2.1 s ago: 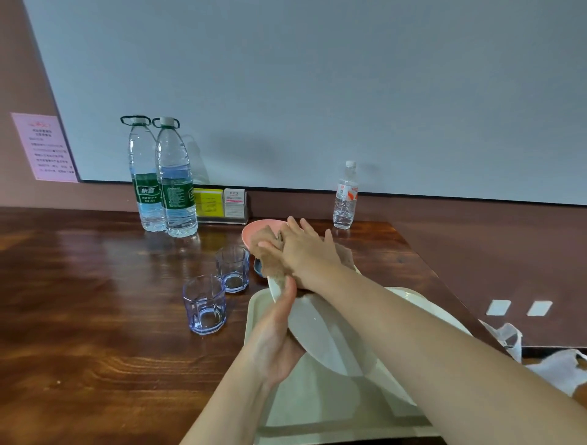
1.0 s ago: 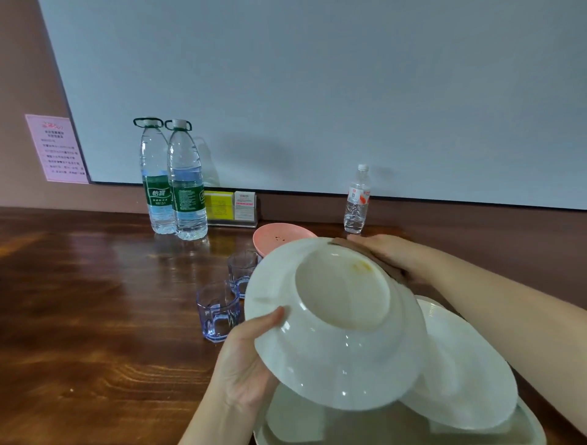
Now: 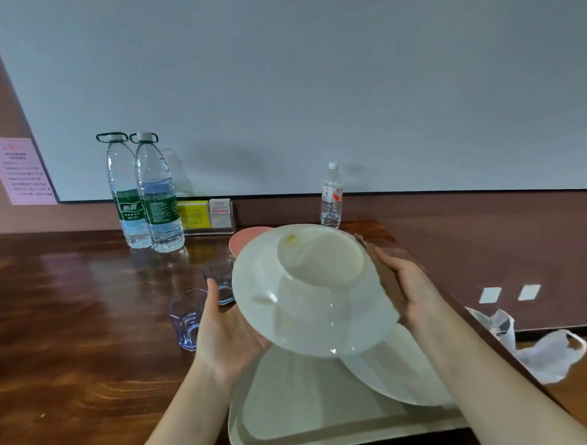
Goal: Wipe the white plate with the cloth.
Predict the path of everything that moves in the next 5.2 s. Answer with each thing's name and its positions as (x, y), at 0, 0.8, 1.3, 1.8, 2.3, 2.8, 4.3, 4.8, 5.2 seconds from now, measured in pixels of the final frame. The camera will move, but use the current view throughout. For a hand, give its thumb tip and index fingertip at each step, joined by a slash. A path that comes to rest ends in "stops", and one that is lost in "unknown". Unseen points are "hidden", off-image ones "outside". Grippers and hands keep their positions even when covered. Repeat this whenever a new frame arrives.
white deep plate: (314, 289) (301, 298) (298, 301) (309, 299) (298, 297) (301, 324) (299, 349) (280, 319) (285, 332)
brown cloth: (386, 278) (358, 318) (359, 309) (339, 280) (325, 296) (323, 291) (294, 313) (307, 296) (313, 340)
left hand: (220, 272)/(277, 274) (251, 292)/(269, 285) (254, 291)/(272, 284) (262, 290)/(281, 279) (244, 295)/(279, 287) (253, 299)/(281, 291) (246, 314)/(270, 310) (234, 310)/(253, 302) (246, 312)/(266, 306)
right hand: (368, 245)/(354, 247) (357, 279)/(339, 290) (365, 262)/(358, 257) (258, 302)/(247, 274) (293, 316)/(284, 296) (284, 282)/(285, 243) (278, 292)/(268, 280) (303, 328)/(305, 289) (297, 306)/(274, 282)

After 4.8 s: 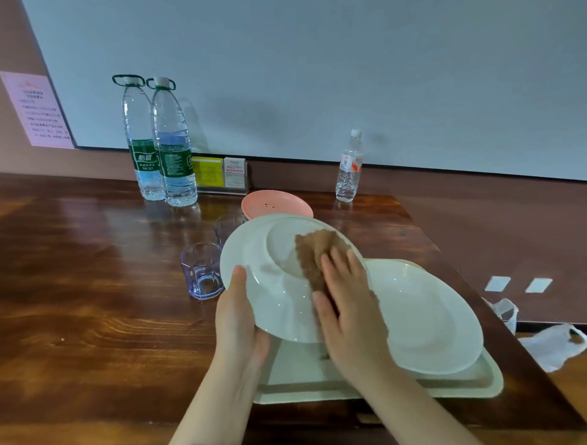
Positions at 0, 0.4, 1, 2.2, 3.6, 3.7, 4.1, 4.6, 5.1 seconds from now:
white deep plate: (289, 277) (293, 290) (291, 288) (311, 287) (296, 270) (301, 267) (291, 234) (365, 225) (346, 266)
brown cloth: (319, 257) (321, 299) (309, 264) (353, 239) (341, 283) (313, 291) (324, 247) (442, 200) (417, 260)
left hand: (245, 263)/(264, 258) (256, 267)/(276, 263) (247, 262)/(267, 259) (249, 264)/(272, 260) (253, 255)/(270, 253) (260, 253)/(286, 253) (303, 231)/(330, 237) (270, 193)/(302, 199) (257, 225)/(294, 234)
right hand: (312, 287)/(317, 251) (308, 266)/(287, 240) (351, 271)/(317, 245) (354, 246)/(344, 226) (346, 290)/(348, 253) (313, 314)/(316, 271) (350, 249)/(331, 248) (418, 206)/(426, 204) (394, 261)/(405, 251)

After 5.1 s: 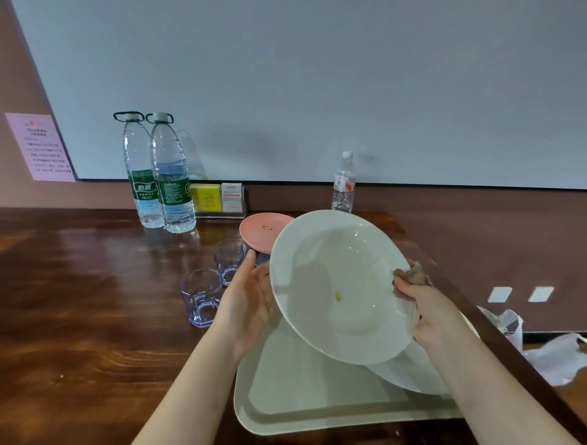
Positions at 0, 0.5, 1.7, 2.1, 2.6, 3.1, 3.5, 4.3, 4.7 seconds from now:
white deep plate: (344, 286) (332, 308) (320, 267) (312, 248) (325, 255) (343, 266) (314, 294) (349, 282) (330, 277)
brown cloth: (413, 278) (398, 289) (405, 285) (334, 324) (324, 340) (268, 287) (290, 268) (326, 295) (361, 291)
left hand: (255, 251)/(291, 258) (250, 278)/(274, 284) (330, 314)/(324, 294) (317, 294)/(327, 279) (314, 301)/(318, 279) (265, 264)/(280, 252) (288, 280)/(301, 259) (332, 311)/(328, 282) (385, 318)/(383, 277)
right hand: (390, 279)/(400, 269) (376, 292)/(380, 279) (386, 273)/(377, 268) (327, 287)/(313, 283) (391, 252)/(362, 251) (386, 286)/(377, 274) (366, 298)/(353, 292) (408, 285)/(389, 280) (391, 286)/(355, 283)

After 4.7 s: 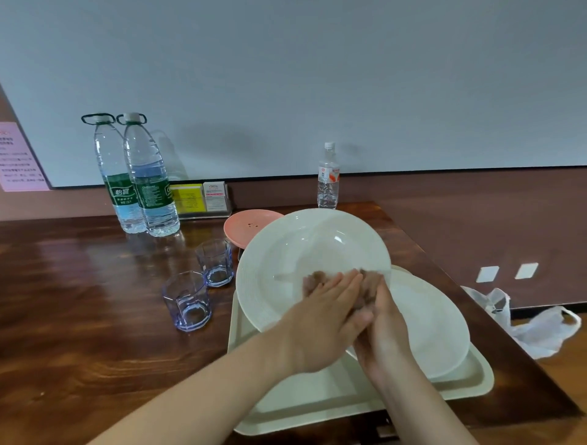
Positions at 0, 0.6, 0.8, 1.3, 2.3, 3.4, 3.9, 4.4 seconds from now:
white deep plate: (313, 271) (324, 276) (311, 287) (282, 304) (333, 279) (344, 290) (357, 258) (353, 248)
brown cloth: (344, 283) (283, 275) (266, 236) (385, 284) (271, 242) (260, 267) (306, 302) (266, 291)
left hand: (368, 308)/(365, 267) (278, 286)/(274, 273) (270, 248)/(257, 217) (380, 261)/(360, 280) (274, 250)/(278, 256) (282, 282)/(283, 271) (329, 306)/(329, 304) (267, 266)/(281, 271)
right hand: (373, 275)/(338, 275) (386, 268)/(371, 271) (380, 271)/(362, 272) (372, 273)/(327, 282) (400, 269)/(388, 259) (392, 262)/(375, 266) (373, 276)/(383, 252) (399, 284)/(384, 237)

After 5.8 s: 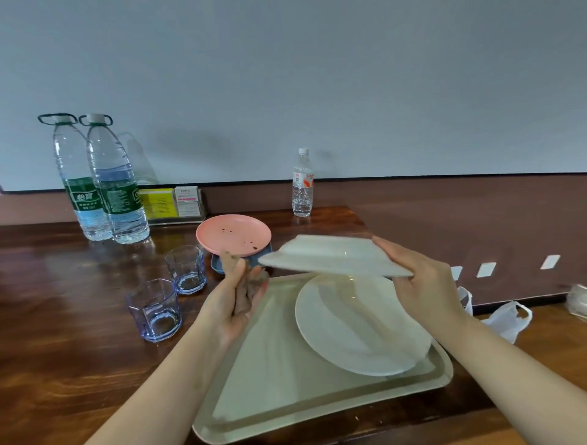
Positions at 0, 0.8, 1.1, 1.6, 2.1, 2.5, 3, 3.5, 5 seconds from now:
white deep plate: (336, 256) (361, 264) (378, 286) (358, 307) (362, 313) (361, 315) (370, 316) stops
brown cloth: (243, 283) (296, 295) (296, 308) (285, 307) (292, 309) (285, 311) (252, 304) (241, 322) (253, 282)
left hand: (245, 259)/(255, 257) (293, 281)/(307, 279) (310, 289)/(312, 301) (300, 322)/(293, 322) (307, 322)/(297, 321) (298, 303)/(289, 311) (236, 284)/(269, 276) (213, 286)/(251, 285) (219, 265)/(215, 222)
right hand: (395, 262)/(373, 237) (387, 290)/(390, 283) (412, 306)/(410, 299) (394, 315)/(399, 322) (397, 315)/(430, 330) (395, 310)/(433, 317) (259, 296)/(263, 293) (260, 349)/(243, 344) (298, 259)/(290, 245)

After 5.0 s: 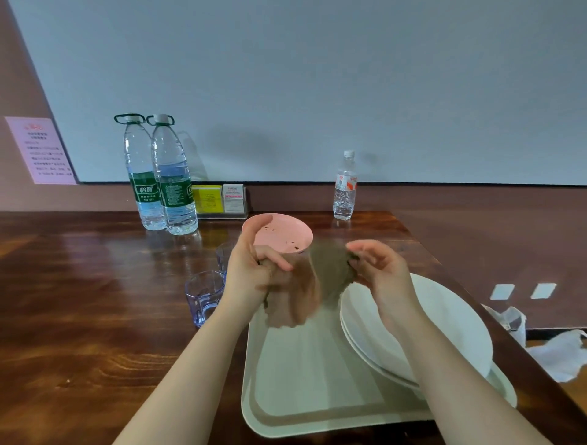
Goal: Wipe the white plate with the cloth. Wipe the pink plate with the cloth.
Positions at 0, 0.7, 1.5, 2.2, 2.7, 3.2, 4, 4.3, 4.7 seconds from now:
brown cloth: (305, 283) (322, 272) (323, 300) (348, 286) (349, 279) (362, 282) (371, 317) (319, 305) (322, 294)
pink plate: (280, 233) (280, 233) (280, 233) (280, 233) (278, 233) (297, 218) (316, 292) (330, 293) (322, 289)
left hand: (273, 263)/(273, 221) (278, 257)/(297, 253) (295, 270)/(313, 275) (299, 253)/(296, 255) (279, 248)/(271, 256) (290, 249)/(284, 244) (285, 318)/(286, 312) (299, 315)/(303, 308) (292, 313)/(295, 305)
right hand: (350, 263)/(344, 249) (375, 249)/(362, 240) (346, 275)/(342, 280) (365, 271)/(354, 273) (365, 266)/(355, 263) (381, 272)/(371, 267) (374, 271)/(398, 302) (306, 256)/(334, 269) (347, 245)/(352, 237)

